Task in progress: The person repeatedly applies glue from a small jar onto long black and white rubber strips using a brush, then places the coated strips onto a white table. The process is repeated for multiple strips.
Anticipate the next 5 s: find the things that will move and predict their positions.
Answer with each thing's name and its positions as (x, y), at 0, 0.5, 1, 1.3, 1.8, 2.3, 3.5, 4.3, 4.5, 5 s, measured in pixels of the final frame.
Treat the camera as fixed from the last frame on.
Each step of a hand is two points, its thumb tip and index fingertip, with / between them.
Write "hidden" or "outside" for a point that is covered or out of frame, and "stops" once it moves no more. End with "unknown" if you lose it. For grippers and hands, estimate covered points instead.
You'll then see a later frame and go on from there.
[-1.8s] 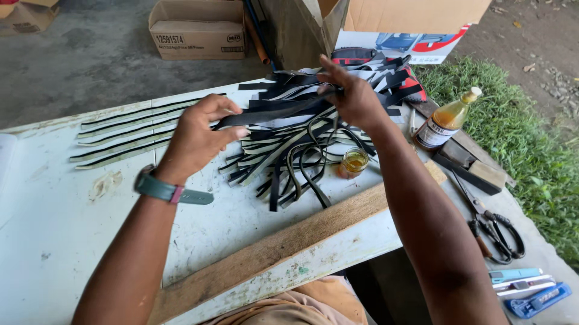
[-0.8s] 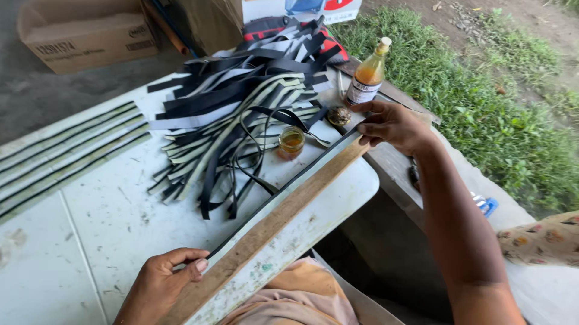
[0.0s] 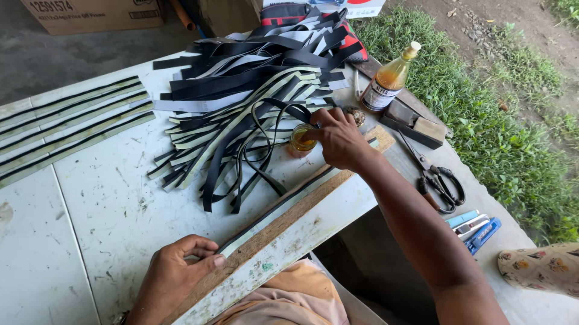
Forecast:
black and pale green rubber strip: (297, 196) (295, 202) (296, 201) (301, 203) (300, 206) (294, 206) (287, 212) (282, 216) stops
left hand: (222, 257)/(214, 254) (224, 264)/(221, 263) (218, 260)/(216, 257) (216, 264)/(212, 261) (211, 266)/(208, 264) (213, 268)/(211, 266) (213, 264)/(211, 258) (209, 268)/(205, 254) (211, 266)/(206, 252) (197, 269)/(192, 255)
right hand: (324, 138)/(301, 139) (325, 140)/(301, 143) (388, 167)/(370, 146) (395, 188)/(381, 145) (387, 183)/(377, 141) (369, 201)/(351, 156) (325, 156)/(320, 147) (302, 272)/(297, 201) (292, 279)/(285, 209) (265, 306)/(247, 240)

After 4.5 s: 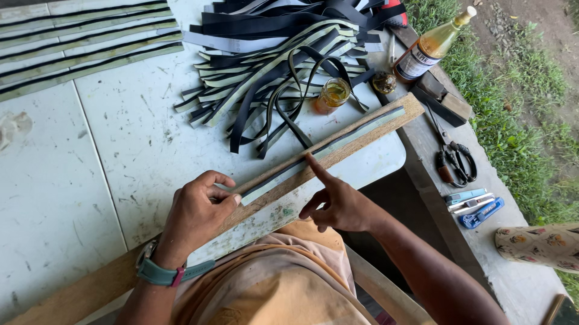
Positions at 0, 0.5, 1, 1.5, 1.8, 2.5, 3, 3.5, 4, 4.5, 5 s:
left hand: (238, 197)/(231, 184) (226, 197)/(218, 185) (228, 194)/(224, 186) (224, 195)/(216, 188) (225, 197)/(216, 190) (226, 193)/(218, 186) (238, 198)/(224, 174) (225, 199)/(216, 173) (246, 202)/(231, 181) (239, 202)/(232, 194) (216, 200)/(210, 189)
right hand: (316, 214)/(312, 152) (289, 236)/(275, 175) (269, 242)/(249, 204) (361, 102)/(337, 94) (361, 99)/(333, 95) (362, 138)/(342, 114) (306, 222)/(275, 165) (280, 231)/(242, 187) (306, 205)/(291, 158) (296, 201)/(280, 170) (394, 111)/(409, 81)

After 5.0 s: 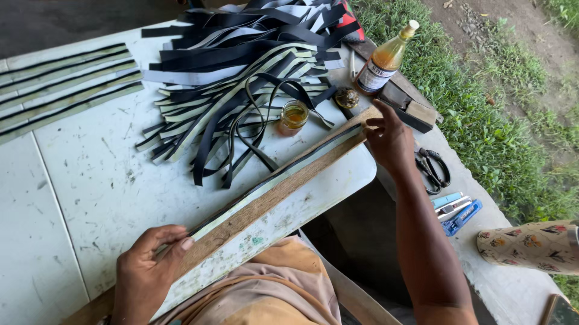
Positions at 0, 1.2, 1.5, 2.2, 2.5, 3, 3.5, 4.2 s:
black and pale green rubber strip: (279, 179) (30, 146) (26, 146) (32, 136) stops
black and pale green rubber strip: hidden hidden hidden hidden hidden hidden (164, 162) (260, 172)
left hand: (188, 241)/(183, 231) outside outside outside outside (154, 140)/(142, 124) (142, 185)/(147, 177) (165, 250)/(167, 244)
right hand: (366, 131)/(376, 99) (157, 99)/(162, 78) (153, 105)/(154, 85) (137, 103)/(143, 74) (177, 109)/(165, 81) (213, 117)/(190, 89) (184, 147)/(149, 116) (359, 102)/(357, 79)

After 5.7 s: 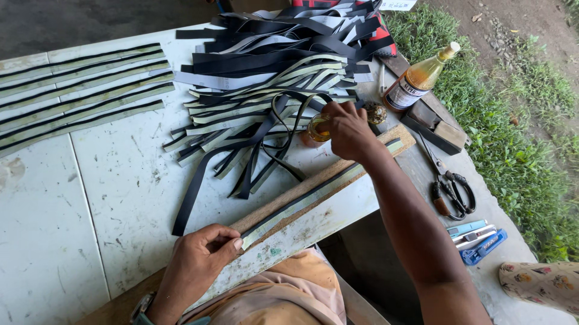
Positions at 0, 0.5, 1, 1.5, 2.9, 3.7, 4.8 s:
left hand: (240, 242)/(238, 238) (238, 244)/(233, 242) (231, 248)/(231, 245) (231, 246)/(231, 246) (241, 239)/(235, 234) (237, 243)/(232, 228) (233, 243)/(226, 230)
right hand: (338, 130)/(315, 130) (416, 167)/(407, 130) (409, 175)/(401, 137) (389, 193)/(373, 151) (357, 146)/(331, 135) (338, 237)/(315, 192) (321, 266)/(313, 183)

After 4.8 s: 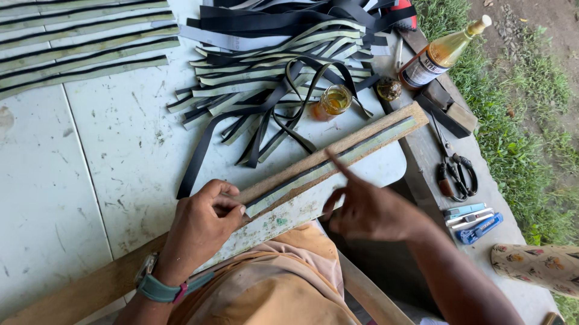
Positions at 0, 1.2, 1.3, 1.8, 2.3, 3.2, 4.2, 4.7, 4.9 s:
black and pale green rubber strip: (329, 165) (334, 165) (334, 165) (337, 166) (331, 164) (334, 164) (327, 156) (336, 157) (342, 162)
left hand: (242, 207)/(234, 194) (239, 199)/(231, 185) (241, 200)/(234, 189) (252, 219)/(237, 200) (250, 211)/(237, 188) (248, 214)/(243, 202) (230, 208)/(222, 196) (248, 210)/(234, 187) (241, 208)/(229, 188)
right hand: (335, 232)/(329, 151) (280, 243)/(263, 199) (293, 233)/(278, 193) (289, 237)/(280, 195) (298, 219)/(285, 197) (379, 169)/(379, 151) (346, 100)/(320, 97) (340, 222)/(331, 153) (324, 234)/(318, 162)

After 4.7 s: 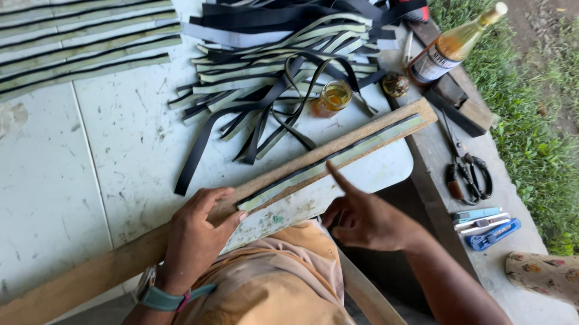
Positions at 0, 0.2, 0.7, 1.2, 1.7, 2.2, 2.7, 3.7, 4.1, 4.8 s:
black and pale green rubber strip: (330, 162) (336, 168) (336, 168) (327, 162) (321, 158) (324, 156) (320, 157) (74, 86) (58, 98) (52, 98)
left hand: (243, 213)/(230, 190) (235, 211)/(225, 192) (220, 207)/(216, 190) (241, 216)/(235, 202) (230, 211)/(224, 198) (231, 208)/(225, 197) (226, 209)/(214, 189) outside outside outside
right hand: (336, 230)/(330, 157) (320, 241)/(317, 166) (271, 257)/(262, 200) (409, 157)/(409, 122) (409, 136)/(391, 113) (419, 122)/(426, 82) (411, 117)/(422, 84) (203, 49)/(200, 25) (190, 67)/(192, 32) (161, 64)/(168, 37)

